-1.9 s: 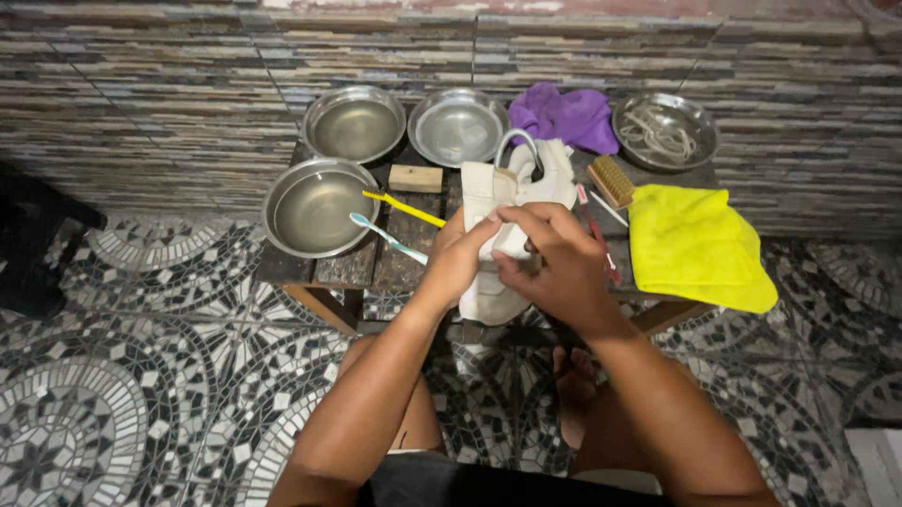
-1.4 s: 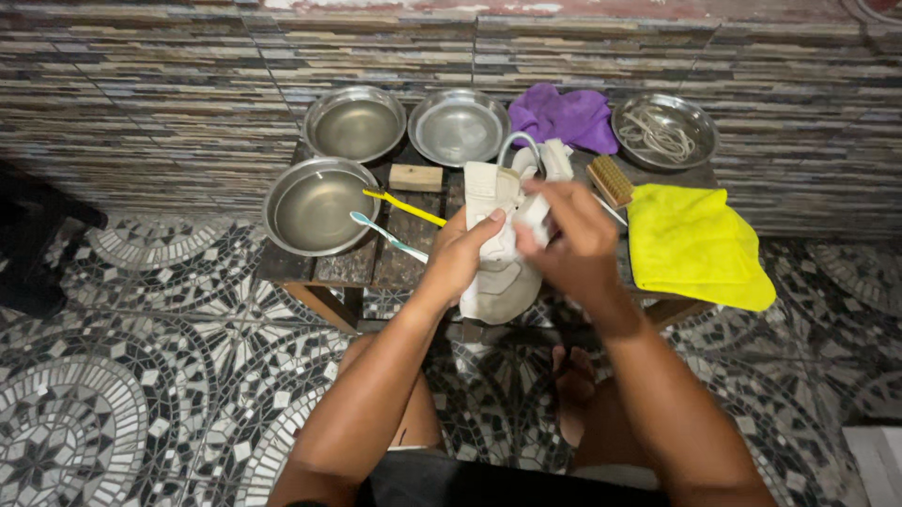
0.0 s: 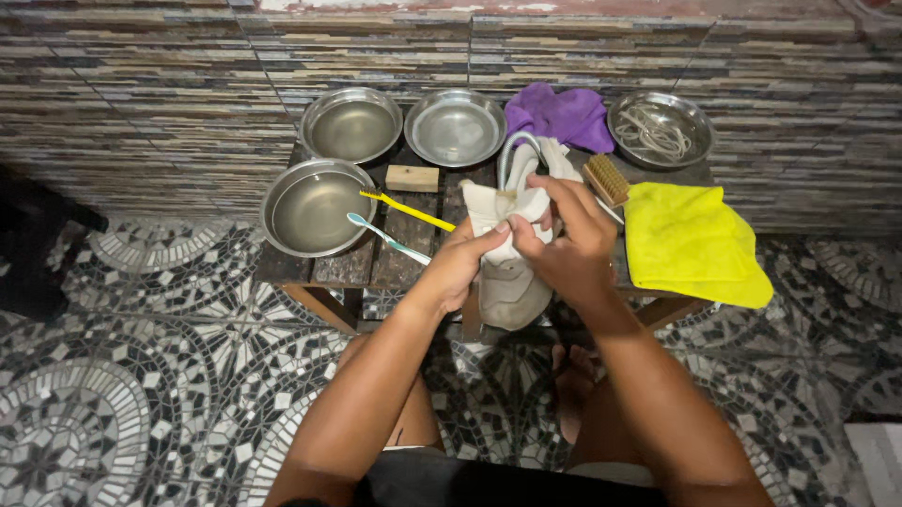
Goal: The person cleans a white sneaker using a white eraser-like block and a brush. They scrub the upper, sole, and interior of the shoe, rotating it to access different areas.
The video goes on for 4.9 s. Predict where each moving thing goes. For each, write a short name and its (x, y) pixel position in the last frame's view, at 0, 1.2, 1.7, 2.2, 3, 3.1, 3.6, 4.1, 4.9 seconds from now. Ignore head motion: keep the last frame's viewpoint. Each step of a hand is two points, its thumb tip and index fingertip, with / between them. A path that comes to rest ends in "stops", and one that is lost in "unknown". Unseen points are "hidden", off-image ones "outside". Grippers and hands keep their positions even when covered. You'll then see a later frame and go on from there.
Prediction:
white eraser block: (530, 207) (571, 179) (575, 179) (548, 201) (555, 191) (584, 175) (571, 191) (546, 201) (577, 178)
left hand: (516, 232)/(513, 210) (505, 230)/(507, 217) (507, 232)/(510, 225) (507, 229)/(510, 230) (503, 224)/(505, 226) (504, 225)/(507, 224) (504, 227)/(509, 223) (508, 231)/(510, 219) (516, 237)/(518, 221)
right hand: (514, 221)/(534, 187) (557, 193)/(580, 162) (557, 195)/(579, 166) (533, 216)/(551, 184) (542, 208)/(560, 175) (568, 190)/(591, 160) (559, 196)/(566, 186) (537, 204)/(544, 196) (569, 186)/(574, 166)

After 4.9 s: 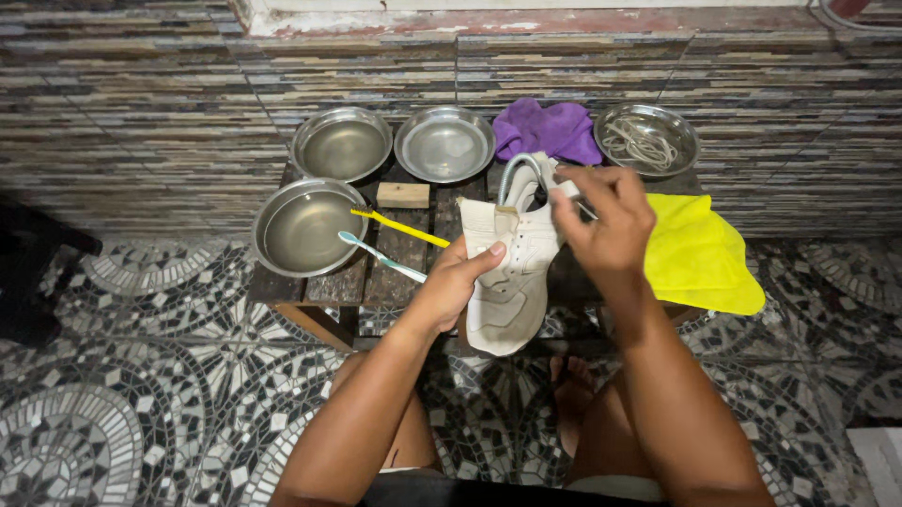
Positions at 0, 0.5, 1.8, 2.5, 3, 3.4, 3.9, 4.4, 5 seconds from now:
white sneaker: (516, 253) (513, 250) (496, 260) (493, 260) (493, 263) stops
white eraser block: (565, 192) (597, 188) (520, 233) (497, 221) (502, 241) (495, 259) (500, 260) (502, 251) (520, 225)
left hand: (507, 250)/(509, 234) (492, 242)/(497, 229) (486, 230)/(488, 233) (492, 228)/(492, 228) (496, 229)/(498, 233) (495, 236)/(497, 241) (497, 234)/(498, 240) (500, 234)/(501, 241) (507, 237)/(504, 242)
right hand: (558, 199)/(562, 181) (585, 191)/(601, 177) (512, 254)/(515, 224) (493, 238)/(500, 208) (490, 261)/(492, 228) (487, 280)/(485, 247) (483, 283)/(487, 250) (482, 268)/(490, 237) (507, 243)/(515, 216)

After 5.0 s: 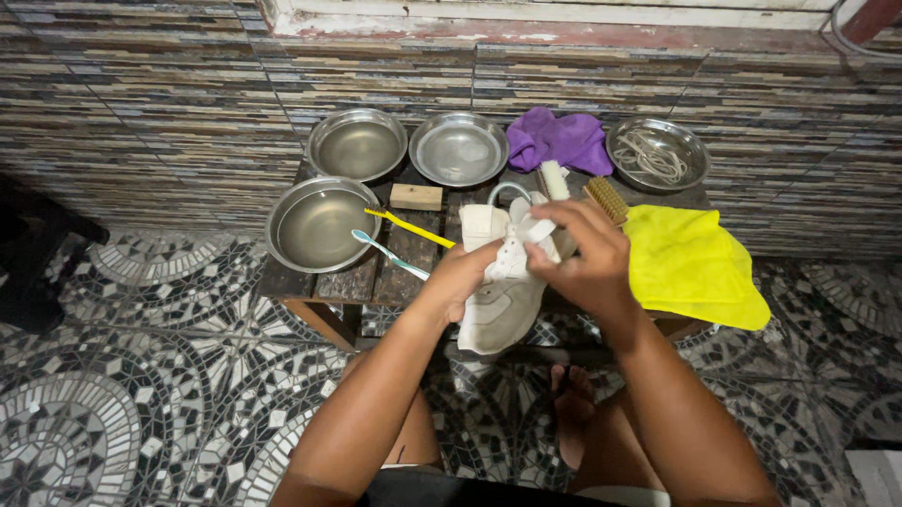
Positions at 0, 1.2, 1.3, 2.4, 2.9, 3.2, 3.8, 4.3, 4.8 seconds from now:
white eraser block: (537, 230) (535, 223) (533, 230) (531, 247) (498, 291) (494, 298) (510, 267) (511, 264) (495, 291)
right hand: (524, 247)/(532, 221) (524, 241)/(526, 216) (530, 252)/(522, 223) (545, 253)/(526, 243) (504, 290)/(499, 295) (496, 298)/(483, 291) (526, 277)/(513, 264) (527, 274)/(512, 257) (489, 291)/(482, 280)

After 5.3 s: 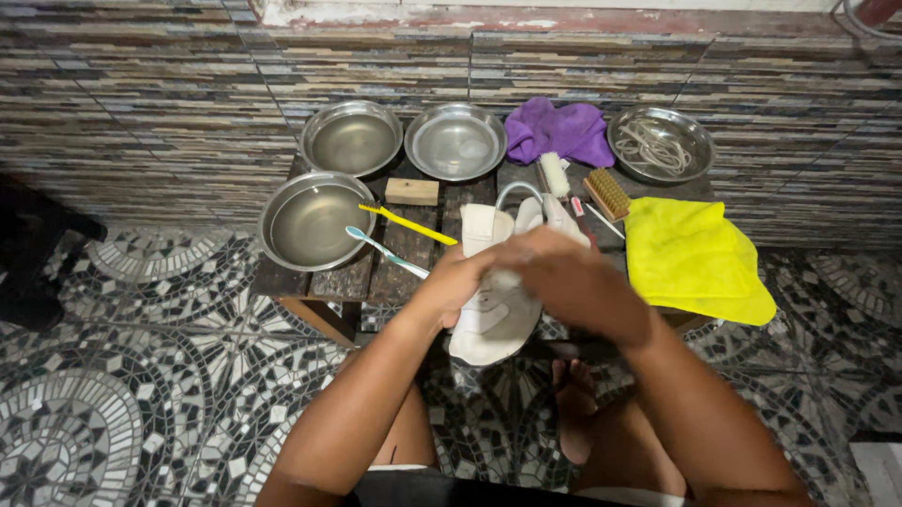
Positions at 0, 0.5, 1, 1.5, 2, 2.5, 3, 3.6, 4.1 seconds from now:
white sneaker: (505, 282) (507, 284) (505, 281) (504, 287) (508, 285) (507, 252) (511, 259) (511, 252) (509, 182)
white eraser block: (503, 279) (516, 259) (501, 284) (516, 267) (531, 255) (572, 222) (558, 228) (650, 182) (604, 206)
left hand: (510, 255)/(512, 257) (508, 254)/(509, 253) (508, 253)/(510, 252) (509, 255)/(511, 254) (510, 255)/(510, 253) (487, 234)/(496, 233) (491, 236)/(495, 231) (461, 224)/(489, 230) (479, 229)/(460, 209)
right hand: (505, 282)/(495, 273) (521, 265)/(514, 260) (491, 279)/(492, 266) (519, 266)/(509, 247) (499, 289)/(491, 273) (566, 242)/(571, 212) (543, 243)/(558, 219) (653, 180)/(644, 179) (622, 191)/(583, 197)

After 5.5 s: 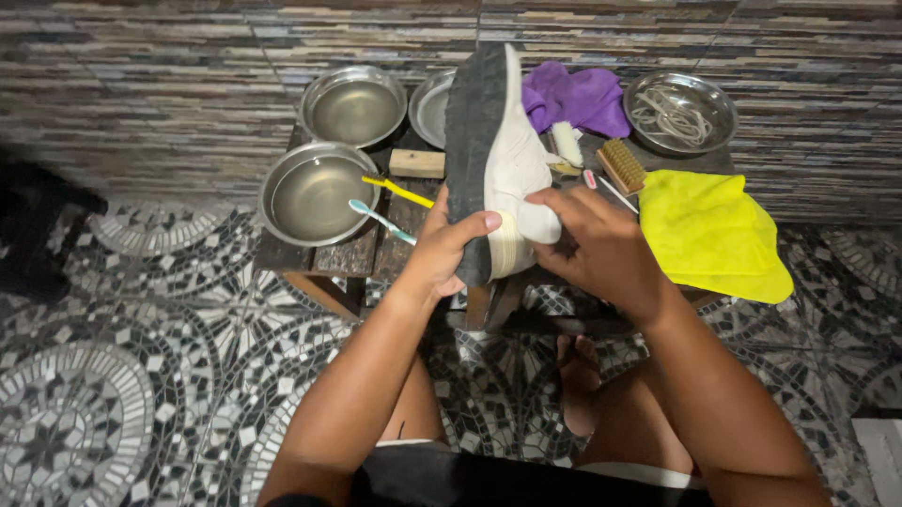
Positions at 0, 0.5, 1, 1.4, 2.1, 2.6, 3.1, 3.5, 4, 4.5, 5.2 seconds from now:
white sneaker: (499, 166) (501, 171) (447, 147) (427, 163) (445, 161) (449, 159) (441, 156) (411, 164) (412, 168) (429, 175) (414, 168)
white eraser block: (537, 221) (533, 207) (564, 199) (543, 199) (527, 210) (526, 207) (528, 202) (542, 192) (540, 199) (531, 193) (563, 184)
left hand: (495, 225)/(479, 192) (491, 222)/(484, 199) (484, 208)/(448, 168) (517, 237)/(479, 182) (541, 246)/(501, 200) (541, 242)/(504, 198) (536, 241)/(497, 194) (477, 231)/(456, 179) (475, 231)/(453, 181) (493, 253)/(470, 199) (423, 230)/(434, 166)
right hand: (530, 249)/(531, 205) (519, 233)/(521, 187) (564, 233)/(573, 188) (537, 211)/(545, 185) (530, 232)/(523, 199) (524, 232)/(524, 195) (529, 226)/(523, 193) (536, 214)/(538, 184) (533, 216)/(538, 191) (525, 211)/(529, 185) (569, 197)/(562, 181)

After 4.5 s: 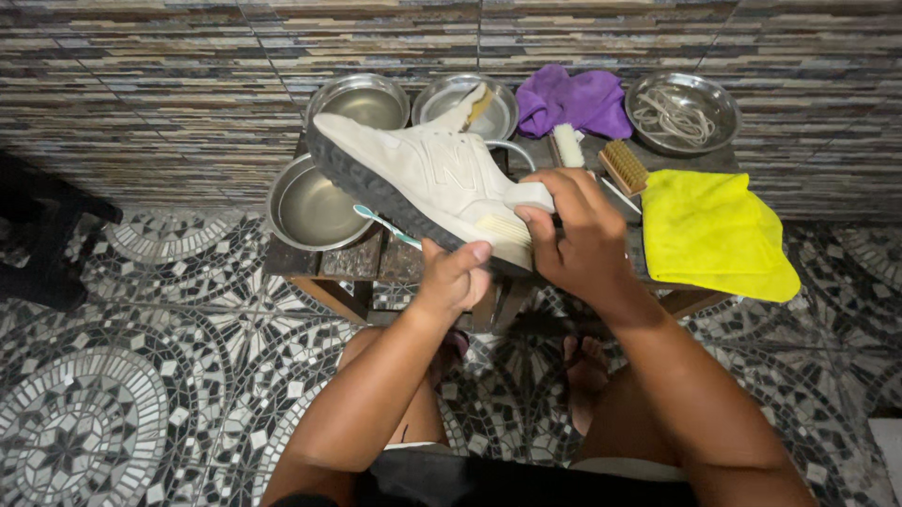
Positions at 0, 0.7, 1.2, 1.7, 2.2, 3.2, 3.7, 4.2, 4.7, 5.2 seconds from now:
white sneaker: (430, 180) (415, 174) (441, 196) (477, 191) (552, 219) (508, 238) (519, 258) stops
white eraser block: (528, 197) (561, 188) (531, 205) (572, 178) (629, 181) (596, 207) (579, 244) (578, 247) (584, 237) (588, 223)
left hand: (495, 256)/(471, 203) (424, 234)/(435, 172) (417, 205)/(465, 178) (486, 200)/(497, 198) (583, 349)/(570, 210) (551, 324)/(508, 224) (544, 350)/(523, 235) (554, 337)/(526, 245) (545, 337)/(531, 247) (540, 341)/(527, 261)
right hand: (523, 215)/(527, 189) (567, 200)/(560, 185) (522, 221)/(521, 198) (576, 187)/(561, 169) (642, 185)/(617, 174) (576, 229)/(605, 181) (564, 260)/(589, 220) (563, 262)/(586, 227) (573, 248)/(589, 217) (575, 237)/(592, 208)

